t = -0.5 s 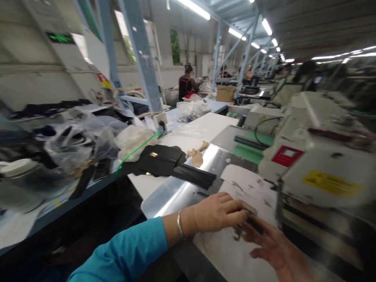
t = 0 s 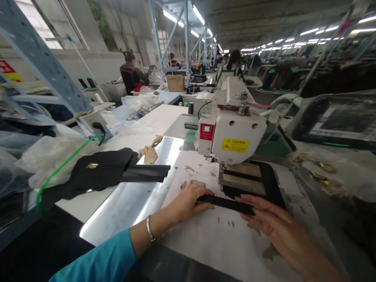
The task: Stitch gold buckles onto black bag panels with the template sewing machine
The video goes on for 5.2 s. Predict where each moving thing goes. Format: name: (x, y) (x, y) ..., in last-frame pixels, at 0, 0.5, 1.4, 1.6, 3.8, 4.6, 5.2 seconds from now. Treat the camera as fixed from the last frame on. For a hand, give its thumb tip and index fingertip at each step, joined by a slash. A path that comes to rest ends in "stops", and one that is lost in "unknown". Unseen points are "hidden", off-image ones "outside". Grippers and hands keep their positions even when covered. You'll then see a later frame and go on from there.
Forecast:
black strap strip: (228, 204) (247, 201) (255, 196) (254, 197) (247, 201) (250, 185) (249, 176)
gold buckle: hidden hidden hidden hidden (305, 162) (269, 191) (266, 185)
left hand: (213, 206)/(213, 196) (224, 201)/(227, 186) (231, 196)/(224, 194) (227, 195)/(223, 192) (251, 208)/(250, 208) (266, 193)/(262, 191) (268, 195)/(257, 174)
right hand: (256, 204)/(246, 198) (278, 208)/(266, 205) (286, 210)/(278, 202) (286, 209)/(278, 200) (308, 166)/(305, 171) (274, 194)/(264, 189) unknown

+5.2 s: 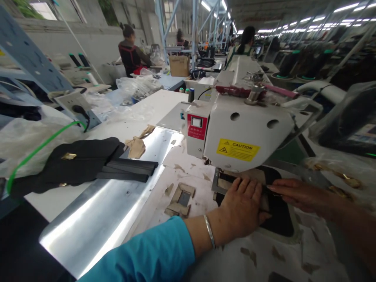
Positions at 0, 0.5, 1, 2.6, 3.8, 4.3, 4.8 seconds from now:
gold buckle: (270, 199) (268, 192) (269, 192) hidden (267, 191) (266, 191) hidden
left hand: (271, 213)/(260, 184) (260, 208)/(252, 181) (256, 215)/(248, 187) (254, 213)/(238, 182) (245, 204)/(234, 181) (245, 205)/(238, 181) (244, 204)/(242, 181)

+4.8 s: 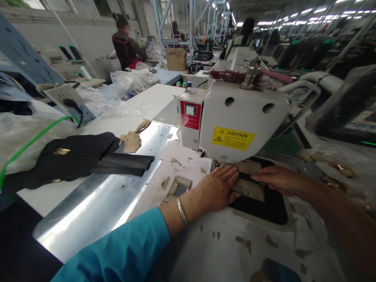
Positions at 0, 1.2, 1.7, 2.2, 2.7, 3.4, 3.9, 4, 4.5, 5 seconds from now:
gold buckle: hidden (274, 188) (271, 186) (270, 187) (269, 184) stops
left hand: (240, 195)/(239, 173) (266, 203)/(265, 180) (239, 198)/(236, 174) (234, 196)/(230, 171) stops

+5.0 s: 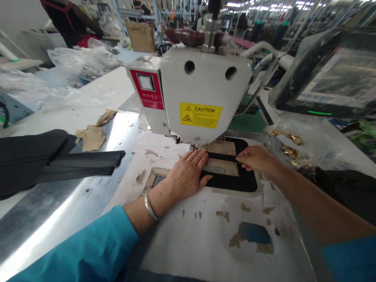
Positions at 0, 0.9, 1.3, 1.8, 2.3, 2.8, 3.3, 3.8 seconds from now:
left hand: (211, 176)/(208, 154) (233, 182)/(223, 158) (217, 178)/(205, 155) (227, 176)/(225, 161) (226, 176)/(211, 157) (210, 174)/(207, 155) stops
right hand: (236, 159)/(238, 158) (236, 159)/(239, 159) (239, 157)/(238, 157) (246, 167)/(229, 162) (246, 169)/(232, 161) (238, 157)/(235, 162) (235, 157)/(237, 161) (234, 158)/(237, 161)

